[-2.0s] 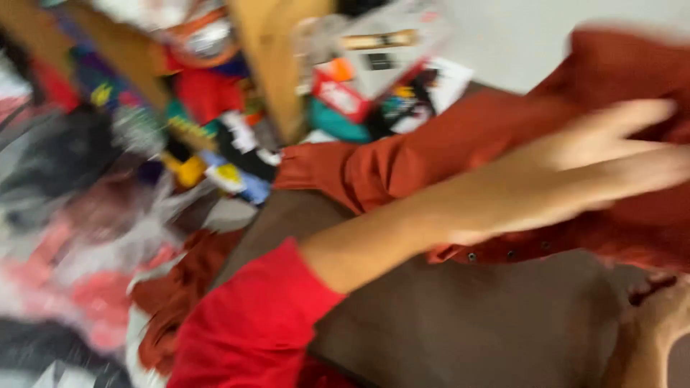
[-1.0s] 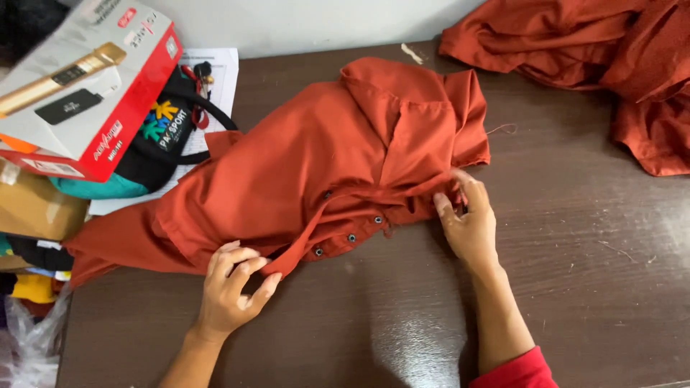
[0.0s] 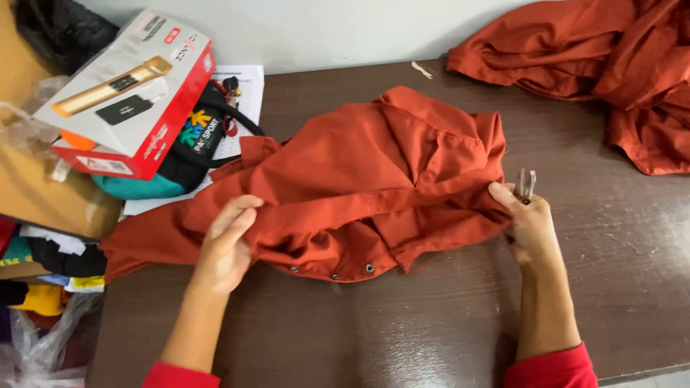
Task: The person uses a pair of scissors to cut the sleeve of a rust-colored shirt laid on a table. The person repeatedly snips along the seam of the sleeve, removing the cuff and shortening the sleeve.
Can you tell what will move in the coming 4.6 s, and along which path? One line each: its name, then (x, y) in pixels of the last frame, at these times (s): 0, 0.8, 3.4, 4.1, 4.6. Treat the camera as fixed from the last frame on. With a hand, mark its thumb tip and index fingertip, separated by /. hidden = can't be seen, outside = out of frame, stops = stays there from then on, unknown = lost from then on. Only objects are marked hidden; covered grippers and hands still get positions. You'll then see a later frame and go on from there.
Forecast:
rust-colored shirt: (340, 183) (332, 140) (373, 107) (376, 159) (353, 126)
small thread-snip scissors: (526, 188) (444, 204) outside (415, 241) (476, 187)
left hand: (249, 211)/(253, 202) (296, 166)/(287, 157) unknown
right hand: (493, 184)/(495, 186) (425, 195)/(423, 188) (605, 10)/outside (411, 241)/(401, 215) (465, 185)/(463, 192)

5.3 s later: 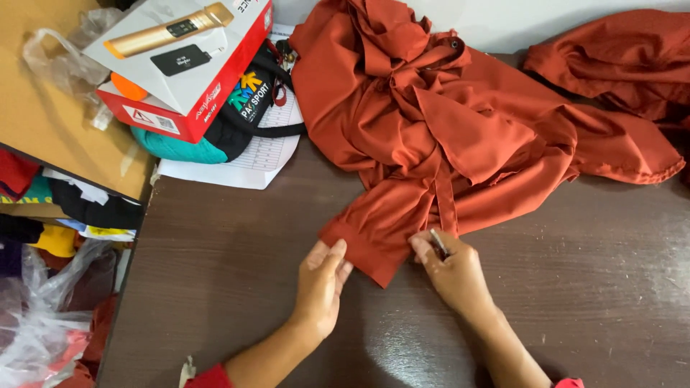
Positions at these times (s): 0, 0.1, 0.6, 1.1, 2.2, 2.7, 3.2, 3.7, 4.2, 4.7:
rust-colored shirt: (442, 129) (444, 127) (445, 126) (446, 131) (444, 134) (444, 130) (445, 135) (456, 133) (444, 124) (433, 120)
small thread-snip scissors: (440, 245) (432, 252) (444, 253) (491, 231) (484, 228) (509, 220) (516, 226) (459, 252) (417, 279) (420, 197)
left hand: (343, 243)/(337, 252) (342, 237)/(347, 241) (385, 269)/(394, 254) (321, 221)/(323, 222) (325, 221)/(325, 210) (331, 221)/(331, 217) (333, 221)/(318, 216) (411, 287)/(403, 259) (382, 255)/(393, 246) (388, 204)/(387, 186)
right hand: (416, 242)/(412, 246) (412, 248)/(409, 248) (422, 247)/(415, 250) (469, 237)/(471, 252) (463, 234)/(462, 240) (480, 222)/(477, 226) (481, 231)/(480, 225) (423, 255)/(424, 258) (384, 274)/(395, 253) (393, 190)/(388, 197)

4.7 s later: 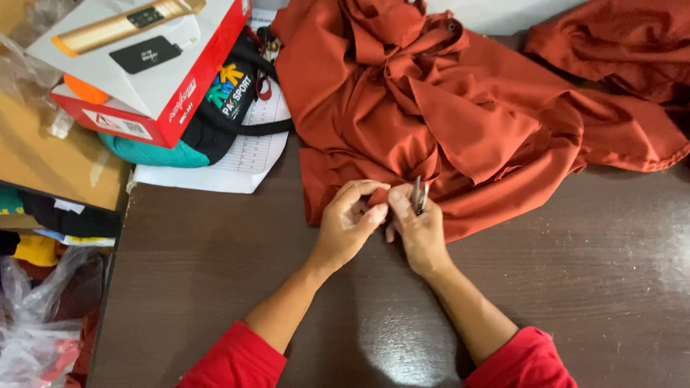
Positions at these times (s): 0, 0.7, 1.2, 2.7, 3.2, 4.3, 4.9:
small thread-snip scissors: (419, 197) (423, 218) (429, 206) (424, 242) (421, 230) (434, 219) (410, 225)
left hand: (385, 206)/(383, 186) (385, 203)/(385, 192) (391, 211)/(390, 197) (397, 221)/(399, 211) (392, 215)/(395, 211) (406, 227)/(405, 215) (402, 214)/(402, 206)
right hand: (390, 190)/(385, 197) (397, 202)/(395, 190) (400, 196)/(395, 195) (408, 233)/(402, 227) (408, 234)/(421, 221) (412, 219)/(409, 222) (399, 229)/(408, 231)

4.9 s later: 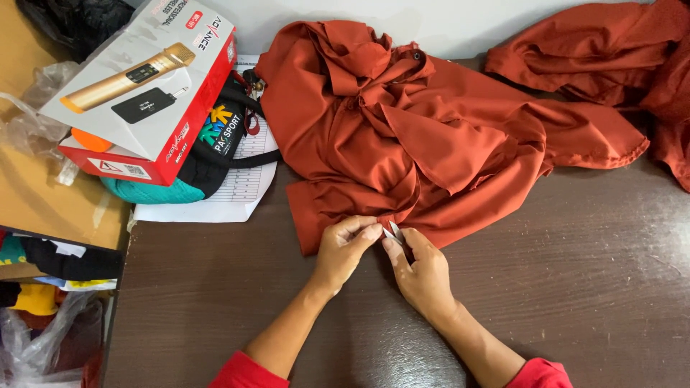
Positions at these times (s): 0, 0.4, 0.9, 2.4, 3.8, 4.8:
rust-colored shirt: (408, 129) (406, 130) (413, 134) (421, 149) (423, 146) (409, 145)
small thread-snip scissors: (397, 237) (399, 236) (429, 247) (411, 262) (425, 257) (405, 270)
left hand: (385, 227)/(385, 220) (388, 234)/(387, 222) (384, 246)/(383, 244) (308, 305)/(317, 302) (376, 268)/(379, 256) (365, 258)/(373, 267)
right hand: (386, 242)/(395, 243) (391, 240)/(394, 249) (410, 229)/(408, 238) (391, 258)/(390, 237) (401, 253)/(395, 235) (395, 278)/(404, 265)

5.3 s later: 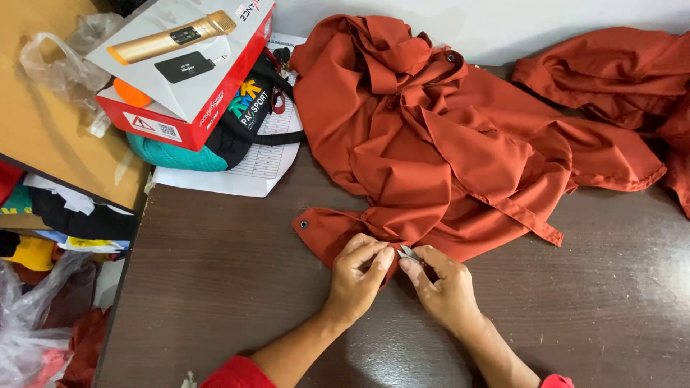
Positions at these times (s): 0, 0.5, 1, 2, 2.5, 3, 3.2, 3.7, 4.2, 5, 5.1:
small thread-snip scissors: (414, 258) (434, 260) (440, 263) (422, 263) (410, 268) (409, 269) (410, 268) (410, 270) (408, 272) (423, 281) (416, 297)
left hand: (388, 251)/(396, 250) (389, 256)/(396, 252) (387, 250)/(394, 258) (369, 236)/(375, 246) (357, 228)/(358, 237) (362, 231)/(366, 241) (360, 232)/(366, 241) (365, 234)/(369, 244) (363, 231)/(367, 239) (370, 237)/(374, 246) (370, 237)/(373, 247)
right hand: (404, 262)/(408, 259) (412, 258)/(414, 249) (414, 257)/(418, 261) (401, 262)/(402, 267) (397, 277)/(400, 261) (398, 274)/(405, 259) (400, 273)/(409, 260) (400, 273)/(408, 263) (396, 279)/(407, 261) (396, 283)/(397, 268) (391, 294)/(393, 299)

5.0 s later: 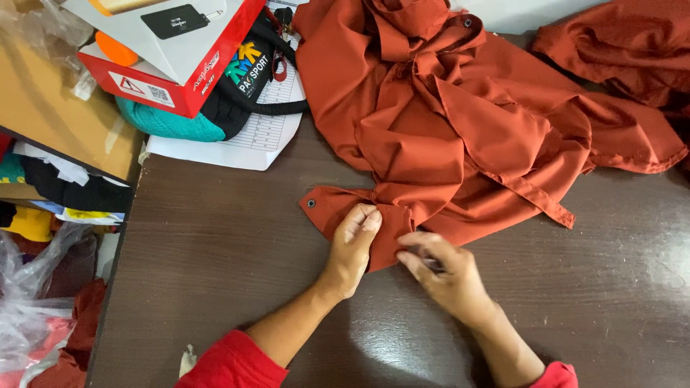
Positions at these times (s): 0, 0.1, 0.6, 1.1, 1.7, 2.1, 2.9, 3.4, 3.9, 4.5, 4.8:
small thread-snip scissors: (429, 262) (421, 277) (463, 230) (471, 234) (463, 238) (451, 236) (452, 233) (455, 239) (450, 246) stops
left hand: (375, 216)/(379, 225) (375, 215)/(378, 226) (429, 280)/(430, 263) (365, 227)/(391, 231) (331, 184)/(339, 179) (299, 171)/(331, 166) (336, 202)/(341, 193) (407, 254)/(400, 269) (388, 225)/(362, 253) (404, 243)/(385, 253) (407, 247)/(399, 251)
right hand: (401, 264)/(402, 248) (395, 274)/(397, 280) (432, 231)/(434, 246) (433, 236)/(429, 253) (432, 243)/(437, 249) (422, 243)/(422, 256) (422, 236)/(430, 259) (421, 235)/(420, 257) (419, 240)/(423, 231) (421, 241)/(417, 249) (418, 242)/(415, 249)

